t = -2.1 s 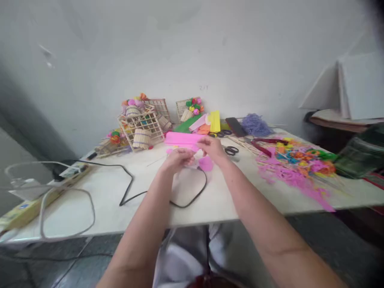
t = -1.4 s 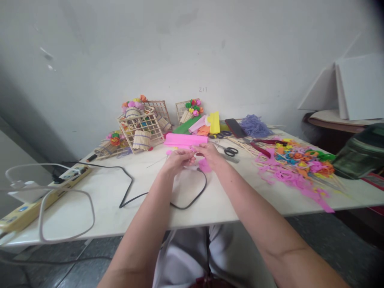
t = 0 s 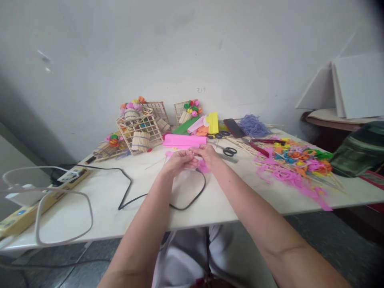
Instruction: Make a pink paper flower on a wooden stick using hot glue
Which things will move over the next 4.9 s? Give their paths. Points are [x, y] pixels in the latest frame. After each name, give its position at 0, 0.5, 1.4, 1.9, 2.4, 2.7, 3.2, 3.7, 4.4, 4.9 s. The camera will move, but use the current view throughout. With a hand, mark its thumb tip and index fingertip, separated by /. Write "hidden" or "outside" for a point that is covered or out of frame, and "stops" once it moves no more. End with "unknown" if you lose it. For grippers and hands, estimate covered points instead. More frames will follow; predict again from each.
right hand: [191, 148]/[193, 150] [194, 145]/[195, 148] [196, 143]/[198, 147] [199, 140]/[195, 145] [194, 145]/[196, 149] [195, 144]/[195, 148] [196, 144]/[196, 148] [193, 148]/[195, 151] [196, 144]/[194, 149] [188, 156]/[184, 151]

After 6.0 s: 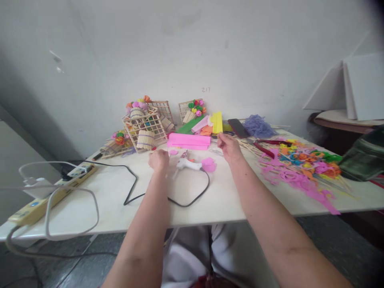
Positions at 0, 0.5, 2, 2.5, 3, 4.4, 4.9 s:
pink paper flower on a stick: [168, 154] [160, 157] stops
left hand: [166, 153]/[166, 153] [170, 158]/[166, 156] [166, 151]/[166, 152] [170, 160]/[167, 160] [165, 150]/[165, 152] [189, 147]/[187, 151] [171, 152]/[170, 155]
right hand: [220, 133]/[219, 137] [211, 143]/[211, 147] [210, 165]/[210, 165] [208, 155]/[210, 154] [205, 152]/[206, 150] [201, 147]/[200, 148] [204, 146]/[205, 151]

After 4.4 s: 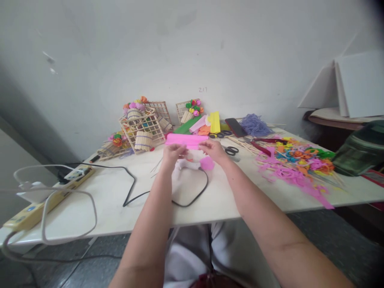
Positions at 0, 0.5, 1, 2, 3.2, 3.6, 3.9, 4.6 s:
left hand: [188, 147]/[186, 151] [170, 152]/[169, 155] unknown
right hand: [200, 147]/[199, 148] [203, 146]/[203, 151] [212, 141]/[213, 145] [221, 153]/[222, 153] stops

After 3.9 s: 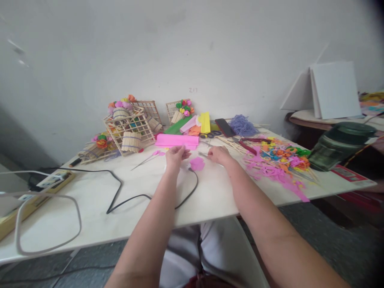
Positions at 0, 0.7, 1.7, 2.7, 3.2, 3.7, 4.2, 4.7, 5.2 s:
thin wooden stick: hidden [204, 154] [205, 155] [199, 143] [197, 149] stops
small pink paper petal: hidden hidden hidden [188, 151] [195, 151] [201, 153] stops
left hand: [187, 145]/[185, 148] [186, 146]/[186, 148] [187, 146]/[186, 148] [190, 145]/[190, 149] [197, 151]/[195, 154] [202, 158]/[200, 161] stops
right hand: [209, 156]/[209, 157] [211, 154]/[210, 155] [210, 149]/[209, 152] [199, 145]/[199, 147] [197, 146]/[198, 147] [200, 142]/[200, 144] [198, 145]/[199, 146] [198, 144]/[201, 147] [198, 142]/[196, 145]

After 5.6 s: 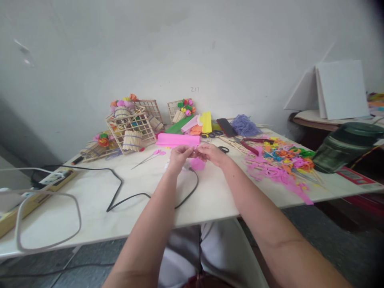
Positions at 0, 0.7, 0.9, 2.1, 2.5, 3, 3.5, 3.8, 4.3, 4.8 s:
left hand: [194, 148]/[193, 152] [191, 146]/[191, 149] [188, 145]/[189, 147] [186, 145]/[188, 145] [186, 145]/[188, 145] [189, 147]/[186, 148] [190, 148]/[190, 148] [190, 149]/[191, 150] [191, 151]/[193, 151] [193, 151]/[193, 151]
right hand: [198, 149]/[197, 153] [194, 153]/[195, 155] [196, 151]/[196, 152] [195, 158]/[195, 159] [195, 159]/[195, 159] [194, 159]/[195, 160] [194, 141]/[194, 147] [184, 136]/[188, 142] [187, 143]/[191, 147] [187, 143]/[191, 146]

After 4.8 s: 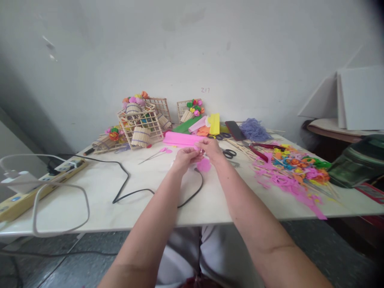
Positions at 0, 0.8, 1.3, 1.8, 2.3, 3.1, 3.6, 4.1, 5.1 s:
white hot glue gun: [192, 166] [192, 166] [179, 162] [195, 146] [201, 136] [202, 142] stops
thin wooden stick: [200, 150] [178, 149] [174, 148] [167, 145] [175, 149] [179, 150] stops
small pink paper petal: [201, 150] [179, 143] [173, 141] [161, 137] [172, 143] [180, 145] stops
left hand: [200, 151]/[200, 152] [179, 141]/[179, 140] [175, 140]/[174, 140] [166, 140]/[165, 140] [179, 144]/[177, 146] [183, 148]/[183, 149] stops
right hand: [195, 143]/[199, 147] [184, 161]/[186, 157] [183, 167]/[184, 160] [200, 154]/[200, 149] [200, 149]/[198, 146] [201, 142]/[200, 152] stops

